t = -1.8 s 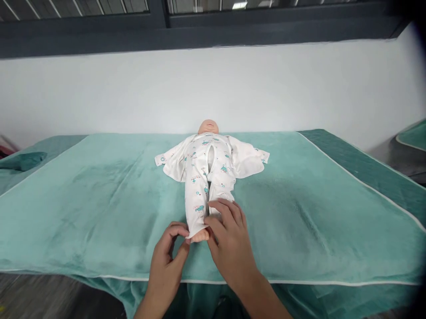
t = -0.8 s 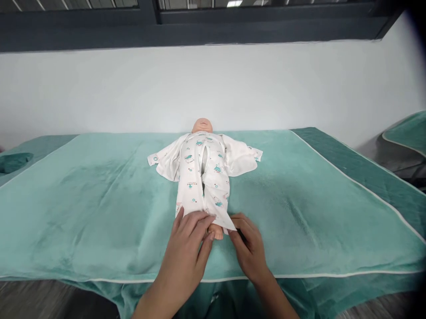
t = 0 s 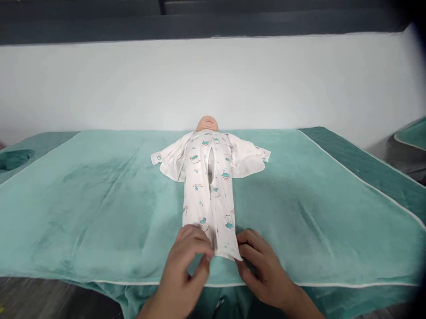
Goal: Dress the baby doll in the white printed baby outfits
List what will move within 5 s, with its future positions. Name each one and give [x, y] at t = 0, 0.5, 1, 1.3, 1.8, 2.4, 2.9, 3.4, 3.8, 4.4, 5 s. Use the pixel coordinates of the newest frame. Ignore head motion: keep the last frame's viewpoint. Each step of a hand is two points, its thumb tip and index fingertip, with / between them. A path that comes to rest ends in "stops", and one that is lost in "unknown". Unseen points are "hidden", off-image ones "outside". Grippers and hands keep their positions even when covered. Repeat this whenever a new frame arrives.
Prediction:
white printed baby pants: [210, 188] [209, 188] [208, 187] [212, 190] [204, 196] stops
white printed baby shirt: [211, 146] [211, 146] [211, 146] [211, 148] [209, 151] [211, 153] [208, 155] [208, 159] [205, 157] [206, 158] [207, 163]
left hand: [201, 248]/[208, 254] [192, 179]/[193, 175] [197, 180]/[197, 170] [193, 178]/[195, 178] [174, 176]/[178, 179] [166, 172]/[167, 166] [169, 169]/[167, 164] [175, 167]/[174, 167] [199, 157]/[199, 158] [196, 139]/[199, 138] [189, 131]/[193, 129]
right hand: [240, 261]/[238, 265] [226, 179]/[222, 172] [220, 177]/[219, 178] [221, 183]/[220, 182] [229, 186]/[225, 189] [250, 165]/[257, 167] [216, 162]/[216, 165] [202, 143]/[202, 136] [203, 145]/[203, 136] [217, 138]/[214, 138] [203, 138]/[209, 141]

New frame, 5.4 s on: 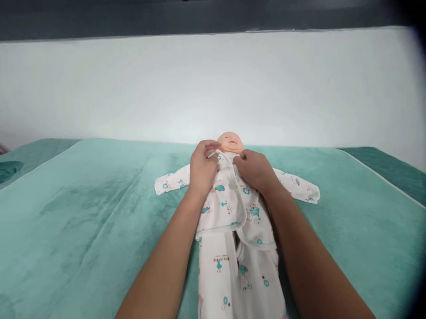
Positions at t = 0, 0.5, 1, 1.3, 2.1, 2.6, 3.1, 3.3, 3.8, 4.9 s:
left hand: [215, 157]/[219, 147] [222, 152]/[225, 146] [232, 155]/[233, 157] [230, 154]/[229, 155] [231, 154]/[226, 155] [231, 152]/[230, 154] [227, 156]/[227, 149] [228, 154]/[228, 150] [228, 155]/[229, 150] [235, 168]/[233, 173]
right hand: [237, 158]/[241, 165] [237, 152]/[236, 156] [238, 155]/[235, 158] [236, 156]/[235, 159] [233, 159]/[231, 158] [233, 160]/[230, 163] [234, 159]/[231, 162] [235, 157]/[234, 156] [234, 157]/[232, 156] [240, 175]/[242, 180]

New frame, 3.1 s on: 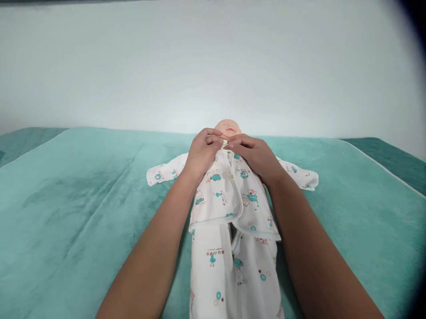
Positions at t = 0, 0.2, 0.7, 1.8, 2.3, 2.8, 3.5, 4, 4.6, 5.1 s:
left hand: [223, 144]/[223, 136] [224, 142]/[224, 137] [225, 143]/[226, 138] [231, 156]/[229, 161] [237, 155]/[234, 159] [238, 156]/[235, 159] [237, 157]/[238, 155] [235, 158]/[239, 153] [237, 160]/[241, 152] [233, 166]/[239, 153]
right hand: [230, 146]/[227, 150] [232, 145]/[230, 143] [231, 145]/[228, 144] [236, 164]/[238, 169] [242, 160]/[241, 164] [243, 158]/[244, 169] [244, 162]/[236, 161] [238, 168]/[240, 164] [235, 170]/[239, 164] [235, 172]/[239, 162]

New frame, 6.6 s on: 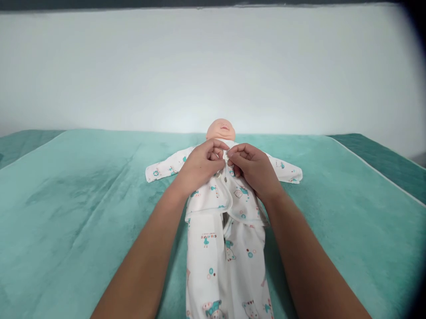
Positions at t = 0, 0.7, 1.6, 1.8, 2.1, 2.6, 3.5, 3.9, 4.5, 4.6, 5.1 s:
left hand: [224, 164]/[230, 152] [223, 151]/[224, 149] [216, 180]/[217, 185] [215, 178]/[215, 188] [217, 180]/[217, 192] [222, 179]/[217, 191] [234, 171]/[233, 172] [234, 173]/[235, 173] [237, 172]/[236, 173] [238, 171]/[234, 172] [237, 176]/[235, 176]
right hand: [230, 155]/[230, 156] [230, 155]/[230, 157] [226, 191]/[234, 189] [225, 184]/[236, 190] [238, 184]/[243, 188] [231, 172]/[235, 181] [233, 166]/[241, 179] [232, 167]/[238, 180] [232, 169]/[237, 181] [234, 169]/[238, 181] [229, 189]/[235, 183]

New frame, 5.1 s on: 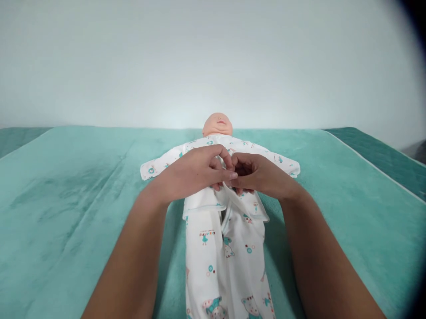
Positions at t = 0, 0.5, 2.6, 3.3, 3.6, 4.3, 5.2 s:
left hand: [235, 172]/[233, 172] [231, 173]/[237, 175] [216, 206]/[191, 220] [203, 196]/[190, 201] [200, 201]/[185, 200] [194, 196]/[184, 204] [157, 173]/[157, 157]
right hand: [226, 186]/[233, 179] [229, 181]/[232, 175] [240, 155]/[242, 156] [243, 152]/[241, 149] [243, 152]/[240, 149] [243, 152]/[241, 149] [284, 165]/[289, 160]

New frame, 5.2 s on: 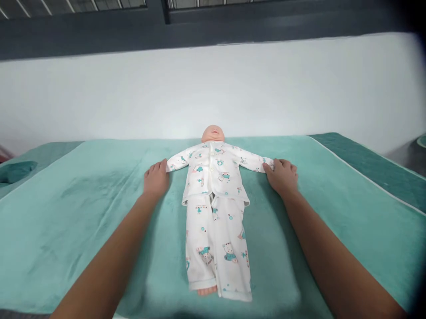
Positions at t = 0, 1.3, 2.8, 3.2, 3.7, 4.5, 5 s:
left hand: [167, 171]/[166, 160] [149, 177]/[151, 170] unknown
right hand: [266, 164]/[273, 160] [240, 248]/[233, 246] [208, 289]/[194, 293] [204, 291]/[195, 303] [224, 309]/[211, 300] [241, 175]/[240, 174] [228, 164]/[225, 166]

